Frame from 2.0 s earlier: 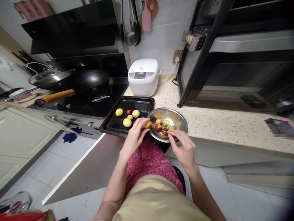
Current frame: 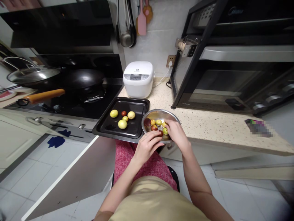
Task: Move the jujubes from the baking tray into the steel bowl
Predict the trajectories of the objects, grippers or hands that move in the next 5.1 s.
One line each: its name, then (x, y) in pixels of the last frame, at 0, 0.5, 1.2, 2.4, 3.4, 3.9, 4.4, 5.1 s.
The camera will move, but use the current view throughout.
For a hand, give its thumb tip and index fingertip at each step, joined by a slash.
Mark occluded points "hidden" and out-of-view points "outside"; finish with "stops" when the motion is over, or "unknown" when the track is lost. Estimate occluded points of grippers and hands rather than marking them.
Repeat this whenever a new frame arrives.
small yellow jujube: (125, 118) (125, 118) (125, 118) (125, 118) (126, 119) (126, 119) (133, 119) (154, 133)
small dark red jujube: (124, 114) (124, 114) (125, 114) hidden (160, 127) stops
left hand: (163, 145)/(164, 139) (158, 140)/(160, 133) (123, 115)/(128, 114) (161, 130)/(167, 127) (139, 118)/(141, 113) (128, 121)/(127, 117) (136, 121)/(136, 116) (157, 135)/(158, 132)
right hand: (167, 125)/(161, 123) (168, 130)/(163, 127) (167, 139)/(164, 137) (169, 140)/(165, 139) (168, 140)/(165, 139) (167, 140)/(164, 140) (166, 139)/(162, 139) (163, 140)/(160, 138)

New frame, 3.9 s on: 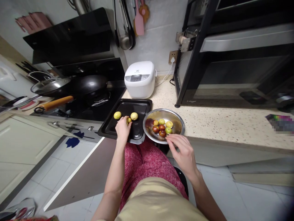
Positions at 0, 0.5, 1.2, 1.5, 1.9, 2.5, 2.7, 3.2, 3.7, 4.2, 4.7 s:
large yellow-green jujube: (127, 125) (127, 125) (127, 125) (127, 125) (127, 125) (127, 125) (127, 125) (131, 124) (133, 125) (149, 135) (158, 129)
small yellow jujube: (129, 120) (134, 120) (156, 134) (157, 134) (157, 133) stops
left hand: (131, 122)/(130, 118) (137, 122)/(136, 117) (159, 135)/(159, 133) (161, 146)/(162, 136) (162, 146)/(160, 133) (160, 147)/(159, 131) (142, 133)/(141, 122) (133, 127)/(132, 119) (135, 129)/(134, 121) (155, 141)/(153, 127) (152, 140)/(152, 124)
right hand: (169, 141)/(165, 141) (168, 140)/(163, 140) (165, 141)/(161, 139) (161, 142)/(158, 134) (161, 142)/(158, 134) (166, 139)/(164, 131) (166, 140)/(164, 132) (165, 140)/(161, 133) (163, 140)/(159, 134) (159, 141)/(157, 127) (159, 132)/(157, 121)

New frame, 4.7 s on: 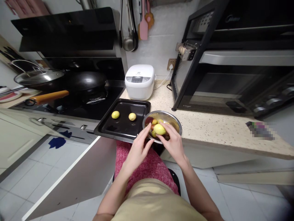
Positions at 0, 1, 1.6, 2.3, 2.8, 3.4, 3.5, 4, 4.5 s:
large yellow-green jujube: (159, 130) (157, 122) (160, 122) stops
large pale yellow jujube: (132, 117) (132, 117) (133, 116) (132, 117) (149, 124) (169, 129) (173, 126) (168, 124) (167, 124)
left hand: (153, 140)/(153, 124) (153, 142)/(155, 133) (136, 121)/(137, 113) (132, 118)/(136, 115) (150, 128)/(151, 120) (159, 140)/(159, 129) (157, 139)/(158, 129) (157, 141)/(160, 129) (154, 139)/(155, 128)
right hand: (159, 133)/(158, 122) (158, 125)/(157, 118) (164, 129)/(163, 121) (169, 132)/(167, 126) (163, 135)/(159, 128) (168, 132)/(170, 123) (171, 129)/(173, 121) (166, 125)/(168, 119) (167, 127)/(169, 118)

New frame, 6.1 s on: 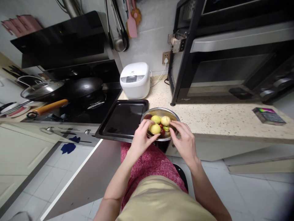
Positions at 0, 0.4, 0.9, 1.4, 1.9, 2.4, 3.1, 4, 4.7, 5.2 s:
steel bowl: (160, 124) (160, 124) (160, 124) (160, 124) (160, 124) (160, 124) (160, 124) (162, 122) (143, 111) (137, 112)
large yellow-green jujube: (156, 120) (156, 120) (156, 120) (156, 120) (156, 120) (156, 120) (156, 120) (155, 117) (132, 112) (123, 118)
large pale yellow jujube: (165, 121) (165, 121) (166, 121) (167, 120) (166, 122) (166, 122) (166, 122) (167, 120) (144, 109) (136, 114)
large yellow jujube: (155, 129) (159, 128) (160, 127) (160, 125) (157, 124) (157, 124) (156, 125) (157, 123) (136, 118) (129, 122)
red-brown jujube: (161, 132) (161, 132) (161, 132) (161, 132) (161, 132) (161, 132) (161, 132) (160, 131) (143, 120) (138, 121)
small green jujube: (166, 128) (166, 128) (166, 128) (166, 128) (166, 128) (166, 128) (166, 128) (167, 128) (150, 115) (143, 114)
left hand: (159, 133)/(156, 126) (161, 132)/(161, 124) (165, 130)/(163, 122) (163, 129)/(162, 120) (157, 127)/(160, 117) (155, 129)/(157, 118) (143, 135)/(145, 127) (142, 140)/(140, 125) (130, 140)/(125, 121) (131, 140)/(127, 122)
right hand: (171, 129)/(168, 123) (172, 128)/(168, 123) (170, 127)/(166, 119) (169, 122)/(166, 116) (167, 124)/(164, 117) (169, 124)/(168, 117) (181, 129)/(180, 123) (173, 126)/(172, 128) (153, 110)/(152, 114) (142, 106)/(144, 110)

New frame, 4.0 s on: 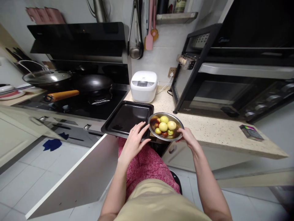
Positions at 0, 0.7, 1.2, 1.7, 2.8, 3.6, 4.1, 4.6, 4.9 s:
steel bowl: (166, 126) (150, 114) (143, 114) (140, 112) (143, 111) (161, 111) (167, 123) stops
large yellow-green jujube: (164, 120) (143, 112) (131, 117) (126, 122) (122, 120) stops
large pale yellow jujube: (172, 125) (152, 112) (143, 115) (135, 115) (129, 115) stops
large yellow jujube: (163, 126) (143, 119) (136, 121) (134, 124) (138, 127) stops
small yellow jujube: (158, 131) hidden hidden hidden hidden (130, 121) stops
red-brown jujube: (164, 134) (150, 121) (146, 121) (144, 121) hidden hidden (134, 135) stops
red jujube: (157, 125) hidden hidden hidden (125, 126) stops
orange mottled jujube: (158, 120) hidden hidden (130, 116) (120, 110) stops
small yellow speckled jujube: hidden hidden (143, 110) (140, 110) (140, 114) (135, 122) stops
small green jujube: (170, 132) (156, 118) (149, 116) (144, 115) (142, 118) stops
left hand: (150, 139)/(151, 125) (135, 139)/(135, 119) (136, 140)/(136, 121) (136, 139)/(138, 121) (135, 139)/(138, 122) (141, 145)/(136, 124) (129, 133)/(131, 129) (131, 131)/(131, 128) (133, 130)/(133, 125)
right hand: (177, 131)/(175, 133) (160, 114)/(158, 117) (151, 109)/(151, 113) (147, 104)/(149, 108) (150, 102)/(152, 105) (173, 110)/(173, 111) (178, 125)/(180, 128) (177, 126)/(176, 128) (187, 126)/(184, 122)

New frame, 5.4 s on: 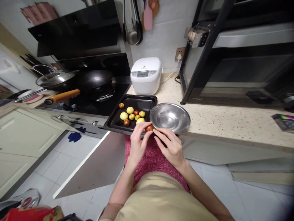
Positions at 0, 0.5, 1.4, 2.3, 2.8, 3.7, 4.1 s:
yellow-brown mottled jujube: hidden (137, 129) (137, 129) (137, 129) (138, 129) (148, 119) (165, 115)
red-brown jujube: (149, 128) (157, 131) (161, 131) (172, 119) stops
left hand: (150, 130)/(152, 124) (159, 135)/(156, 130) (159, 136)/(161, 128) (142, 126)/(143, 121) (139, 130)/(138, 126) (149, 122)/(150, 117) (164, 119)/(168, 114)
right hand: (159, 138)/(153, 130) (163, 137)/(158, 127) (162, 134)/(159, 127) (174, 120)/(171, 118) (170, 126)/(166, 124) (173, 131)/(168, 129) (179, 132)/(174, 130)

